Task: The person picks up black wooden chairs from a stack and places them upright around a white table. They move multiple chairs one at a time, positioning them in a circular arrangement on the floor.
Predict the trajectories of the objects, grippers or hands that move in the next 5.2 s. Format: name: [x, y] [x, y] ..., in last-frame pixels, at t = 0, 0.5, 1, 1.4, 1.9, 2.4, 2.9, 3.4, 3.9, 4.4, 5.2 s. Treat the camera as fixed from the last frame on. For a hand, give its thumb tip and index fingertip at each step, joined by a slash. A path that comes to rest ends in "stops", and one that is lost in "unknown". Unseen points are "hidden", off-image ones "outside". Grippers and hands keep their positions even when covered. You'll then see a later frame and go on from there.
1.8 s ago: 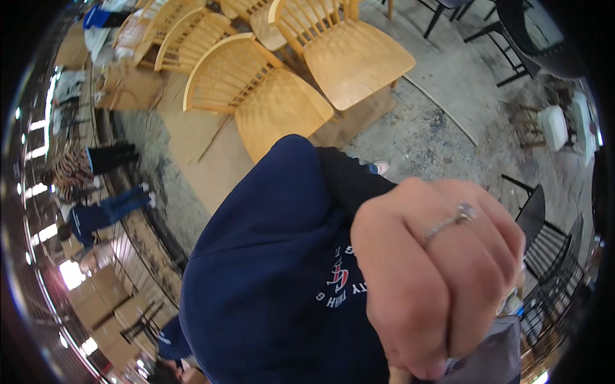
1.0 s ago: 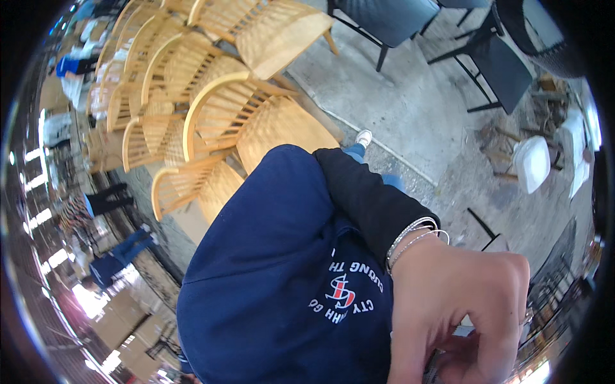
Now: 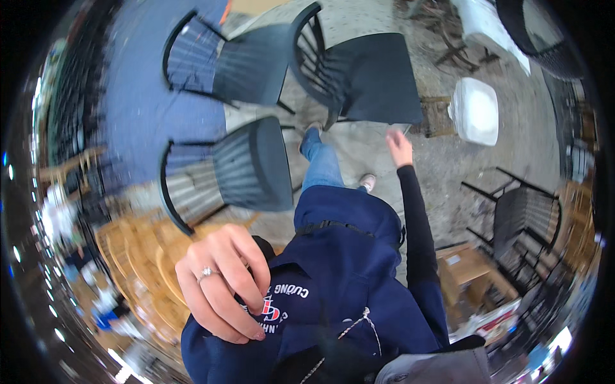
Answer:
black spindle-back wooden chair: [363, 77] [357, 79] [387, 106] [399, 139] [396, 144] [404, 170] [398, 272] [400, 338] [392, 371] outside [434, 374]
left hand: [220, 338]/[253, 339] [307, 26]/[297, 27] [371, 79]/[367, 73] [411, 192]/[403, 179] [353, 140]/[355, 139] [345, 51]/[352, 63] [447, 261]/[434, 249] outside outside outside outside
right hand: [390, 142]/[392, 137] [351, 252]/[350, 252] [424, 183]/[427, 185] [388, 114]/[394, 123] [367, 166]/[367, 164] [335, 220]/[346, 211] [302, 319]/[307, 325] [324, 364]/[327, 367] [343, 380]/[341, 382] outside outside

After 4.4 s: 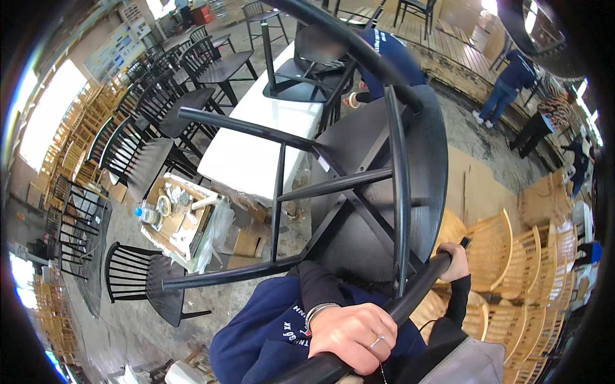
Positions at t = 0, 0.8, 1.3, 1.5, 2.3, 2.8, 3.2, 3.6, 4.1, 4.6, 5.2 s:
black spindle-back wooden chair: [365, 192] [293, 77] [279, 93] [277, 104] [258, 128] [263, 127] [269, 120] [275, 127] [293, 127] [279, 123] [274, 129]
left hand: outside/[355, 367] [349, 92]/[343, 92] [346, 81]/[343, 83] [348, 103]/[345, 99] [326, 122]/[321, 117] [276, 184]/[257, 187] [267, 183]/[250, 181] [257, 195]/[247, 200] [269, 203]/[267, 209] [276, 190]/[273, 197] [276, 196]/[280, 200]
right hand: [435, 266]/[440, 258] [336, 117]/[333, 96] [333, 104]/[329, 95] [344, 95]/[341, 78] [345, 81]/[346, 84] [344, 81]/[346, 86] [343, 84]/[344, 87] [338, 89]/[340, 91] [349, 90]/[355, 94] [344, 79]/[345, 83] [347, 81]/[349, 85]

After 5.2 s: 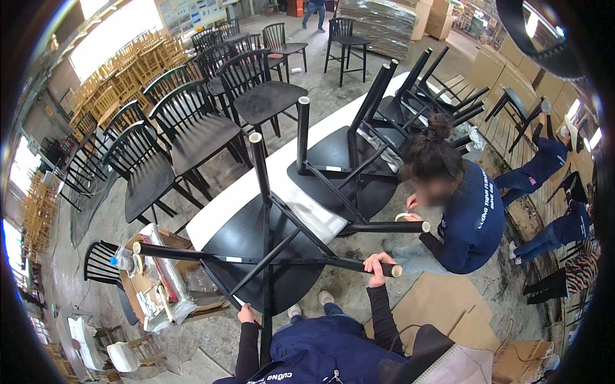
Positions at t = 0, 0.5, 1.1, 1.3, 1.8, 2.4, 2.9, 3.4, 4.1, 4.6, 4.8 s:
black spindle-back wooden chair: [264, 254] [263, 265] [256, 264] [255, 263] [253, 263] [251, 265] [246, 263] [245, 267] [249, 261] [249, 264] [250, 265]
left hand: [247, 303]/[247, 310] [250, 305]/[247, 313] [239, 305]/[234, 311] [226, 295]/[227, 298] [226, 286]/[224, 288] [226, 289]/[224, 288] [228, 291]/[224, 289] [232, 290]/[223, 287] [226, 292]/[221, 290] stops
right hand: [375, 259]/[375, 265] [376, 259]/[376, 264] [367, 287]/[366, 292] [367, 291]/[367, 294] [368, 279]/[366, 284] [378, 259]/[378, 264] [361, 258]/[365, 255] [365, 253]/[367, 252] [380, 267]/[382, 269] [385, 266]/[385, 270] [385, 266]/[385, 270]

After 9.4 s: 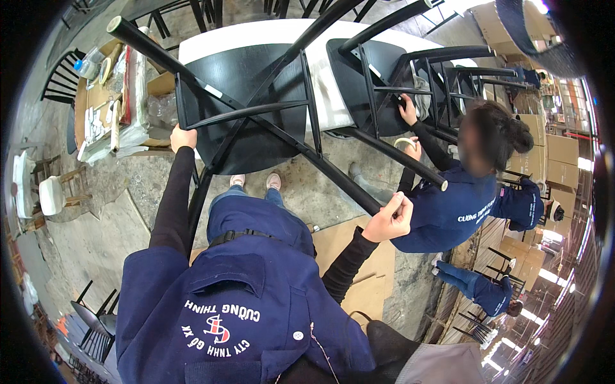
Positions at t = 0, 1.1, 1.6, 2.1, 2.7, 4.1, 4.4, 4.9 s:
black spindle-back wooden chair: [244, 108] [245, 105] [245, 106] [244, 106] [257, 103] [254, 105] [242, 101] [242, 101]
right hand: [400, 194]/[395, 196] [400, 192]/[396, 193] [401, 192]/[396, 193] [401, 192]/[395, 194] [392, 191]/[389, 194] [251, 263]/[248, 264] [292, 270]/[290, 269] [290, 273]/[289, 273]

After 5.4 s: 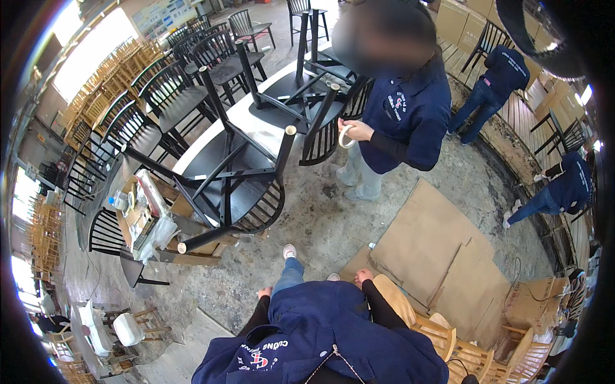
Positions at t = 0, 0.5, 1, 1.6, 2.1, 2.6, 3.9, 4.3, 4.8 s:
black spindle-back wooden chair: [298, 104] [298, 104] [298, 104] [298, 104] [298, 104] [298, 104] [428, 195] [419, 220] [410, 258]
left hand: [272, 287]/[268, 289] [275, 275]/[276, 276] [274, 297]/[271, 298] [269, 273]/[270, 274] [316, 242]/[317, 243] [331, 226]/[332, 228] [373, 108]/[375, 112] [359, 86]/[375, 93] [293, 183]/[304, 193]
right hand: [358, 272]/[357, 273] [350, 272]/[348, 273] [356, 268]/[355, 270] [373, 227]/[372, 227] [377, 287]/[376, 287] [386, 251]/[385, 250] [497, 238]/[492, 239] [557, 273]/[550, 256] unknown

